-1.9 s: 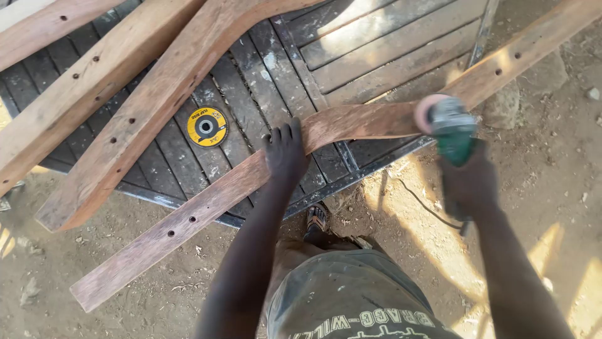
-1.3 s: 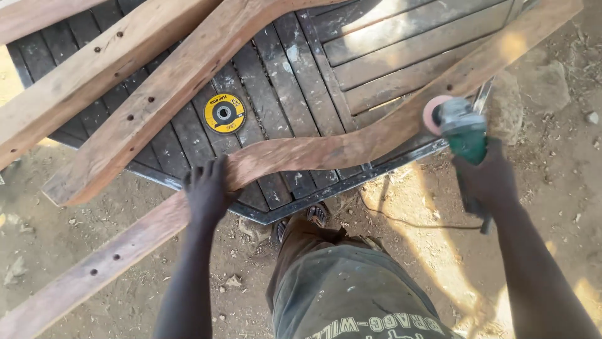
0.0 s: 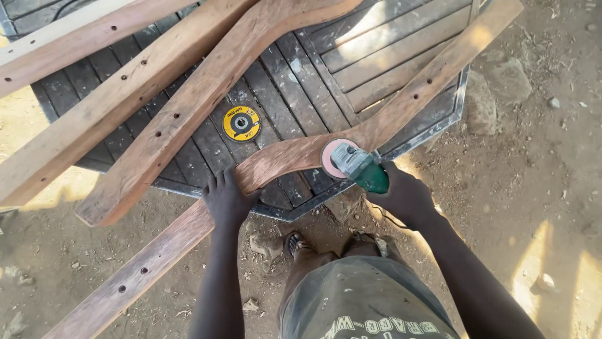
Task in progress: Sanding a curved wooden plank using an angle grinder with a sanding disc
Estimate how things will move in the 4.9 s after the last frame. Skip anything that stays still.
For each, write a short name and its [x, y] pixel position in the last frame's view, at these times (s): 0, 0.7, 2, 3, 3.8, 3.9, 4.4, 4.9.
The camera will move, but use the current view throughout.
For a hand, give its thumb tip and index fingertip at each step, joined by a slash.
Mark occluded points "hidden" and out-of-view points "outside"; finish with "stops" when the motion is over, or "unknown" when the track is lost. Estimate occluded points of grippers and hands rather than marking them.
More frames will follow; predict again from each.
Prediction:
long curved wooden plank: [306, 153] [307, 150] [318, 146] [312, 147] [363, 120] [364, 116] stops
green angle grinder with pink sanding disc: [367, 172] [501, 79] [466, 102] [447, 91] outside outside [537, 15] [552, 11]
left hand: [262, 195]/[234, 168] [360, 112]/[346, 123] [361, 115]/[357, 122] [347, 120]/[338, 117] [455, 61]/[434, 57] [457, 59]/[434, 60] [456, 54]/[430, 63] [458, 53]/[431, 63]
right hand: [360, 193]/[380, 163] [493, 90]/[509, 77] [477, 117]/[473, 93] [458, 103]/[451, 80] outside outside [541, 33]/[539, 17] [546, 28]/[557, 18]

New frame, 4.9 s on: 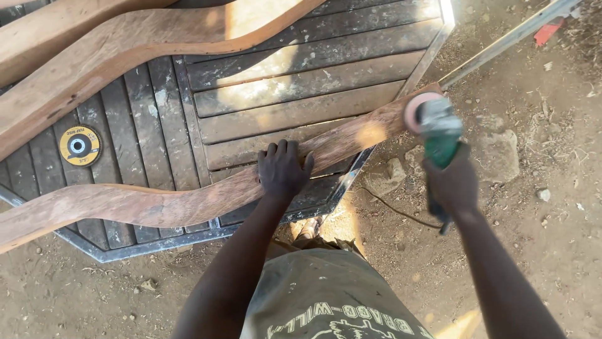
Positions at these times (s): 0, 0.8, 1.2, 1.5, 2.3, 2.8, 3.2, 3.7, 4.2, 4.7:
long curved wooden plank: [136, 206] [141, 205] [142, 203] [148, 204] [144, 207] [146, 205] [143, 203] [139, 205] [128, 211] [115, 213]
green angle grinder with pink sanding disc: [440, 143] [480, 138] [379, 182] [466, 150] [449, 144] [431, 148] [450, 121] [419, 128] [354, 167] [331, 185]
left hand: [315, 152]/[295, 148] [310, 154]/[293, 151] [308, 150]/[294, 149] [306, 149]/[293, 148] [307, 150]/[293, 148] [307, 152]/[294, 150] [308, 152]/[294, 151] [290, 145]/[286, 136] [197, 200]/[182, 188] [196, 199]/[180, 190]
right hand: [421, 162]/[448, 151] [460, 150]/[490, 147] [377, 206]/[395, 174] [443, 164]/[472, 155] [426, 167]/[455, 149] [416, 168]/[437, 154] [438, 134]/[453, 126] [401, 149]/[427, 136] [346, 190]/[368, 160] [312, 207]/[342, 180]

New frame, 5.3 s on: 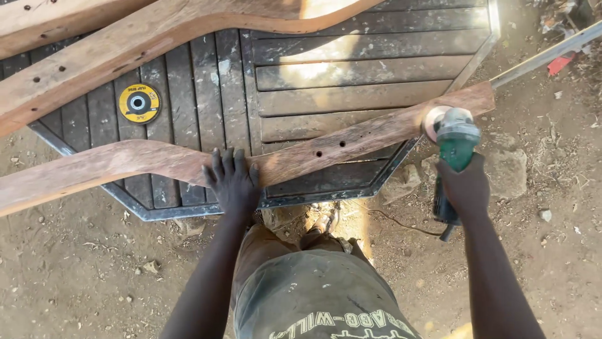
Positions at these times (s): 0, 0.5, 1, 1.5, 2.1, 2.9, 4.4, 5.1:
long curved wooden plank: [179, 163] [137, 171] [146, 174] [174, 172] [234, 152] [215, 153] [36, 240] outside
green angle grinder with pink sanding disc: [455, 153] [254, 180] [326, 192] [268, 206] [378, 172] [310, 171] [145, 228] outside
left hand: [256, 165]/[242, 152] [165, 197]/[143, 154] [125, 187]/[104, 152] [124, 191]/[108, 154] [177, 185]/[160, 152] [174, 207]/[145, 169] [50, 268]/outside outside
right hand: [435, 165]/[463, 161] [242, 201]/[274, 176] [308, 209]/[338, 197] [260, 229]/[290, 199] [362, 192]/[389, 174] [292, 187]/[327, 171] [126, 251]/[167, 217] outside

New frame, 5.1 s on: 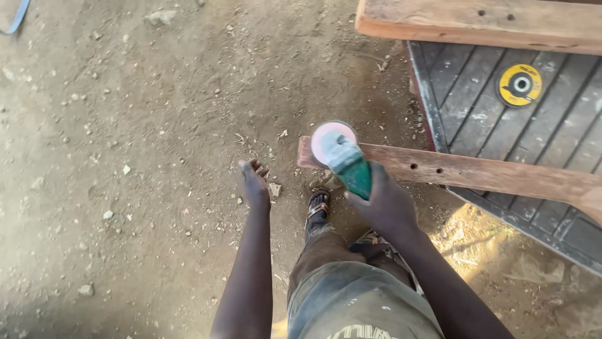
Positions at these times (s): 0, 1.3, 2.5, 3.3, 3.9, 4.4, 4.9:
long curved wooden plank: [578, 190] outside outside outside [590, 173] [595, 170] [601, 173]
green angle grinder with pink sanding disc: [352, 170] [535, 215] [552, 232] [363, 160] [478, 218] [375, 146] [455, 197]
left hand: [241, 162]/[255, 160] [314, 80]/[318, 89] [300, 88]/[323, 103] [278, 90]/[318, 99] [276, 91]/[319, 106] [283, 92]/[317, 104] [309, 101]/[321, 106]
right hand: [347, 190]/[371, 163] [540, 229]/[508, 212] [522, 229]/[535, 242] [338, 176]/[380, 158] [462, 216]/[470, 224] [349, 157]/[383, 156] [430, 197]/[451, 210]

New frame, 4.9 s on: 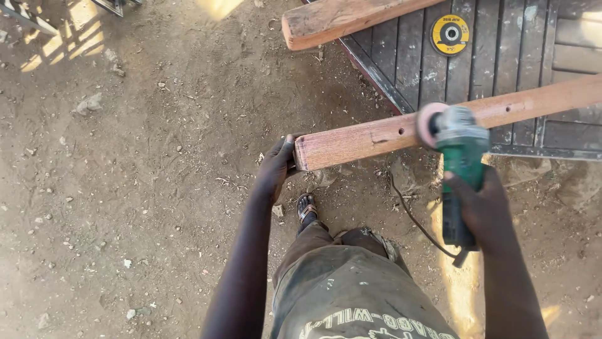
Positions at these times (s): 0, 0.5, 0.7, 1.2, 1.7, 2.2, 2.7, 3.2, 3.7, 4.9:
long curved wooden plank: [569, 95] [586, 90] [596, 89] outside outside outside outside outside outside outside
green angle grinder with pink sanding disc: [461, 165] [377, 187] [373, 197] [459, 183] [411, 182] [482, 170] [442, 161] [452, 160] [450, 160] outside
left hand: [293, 136]/[303, 134] [292, 135]/[303, 131] [291, 135]/[302, 133] [293, 135]/[302, 135] [294, 133]/[309, 135] [308, 126]/[307, 141] [305, 127]/[306, 142] [311, 127]/[309, 141] [307, 126]/[309, 146] [288, 130]/[301, 151]
right hand: [442, 176]/[461, 175] [367, 214]/[390, 181] [369, 223]/[389, 186] [439, 196]/[464, 191] [402, 207]/[426, 178] [465, 185]/[484, 182] [432, 182]/[458, 160] [433, 174]/[460, 162] [442, 181]/[469, 152] outside

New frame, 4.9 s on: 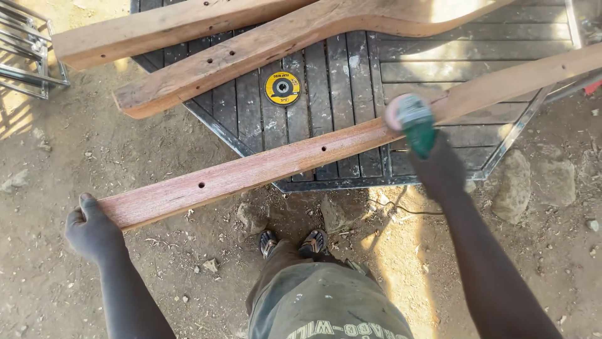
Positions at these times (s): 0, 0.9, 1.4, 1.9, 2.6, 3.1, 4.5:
long curved wooden plank: [447, 105] [421, 107] [428, 105] [409, 107] [392, 112] [445, 106] [434, 96]
green angle grinder with pink sanding disc: [419, 134] [372, 151] [485, 107] [296, 170] [329, 171] [336, 182] [405, 141]
left hand: [82, 197]/[99, 216] [89, 198]/[98, 211] [86, 200]/[96, 211] [62, 208]/[100, 198] [90, 198]/[93, 208] [227, 192]/[196, 179] [278, 182]/[264, 151]
right hand: [408, 149]/[431, 141] [362, 166]/[379, 153] [468, 122]/[503, 114] [288, 192]/[309, 170] [312, 193]/[345, 170] [341, 210]/[343, 177] [394, 161]/[414, 143]

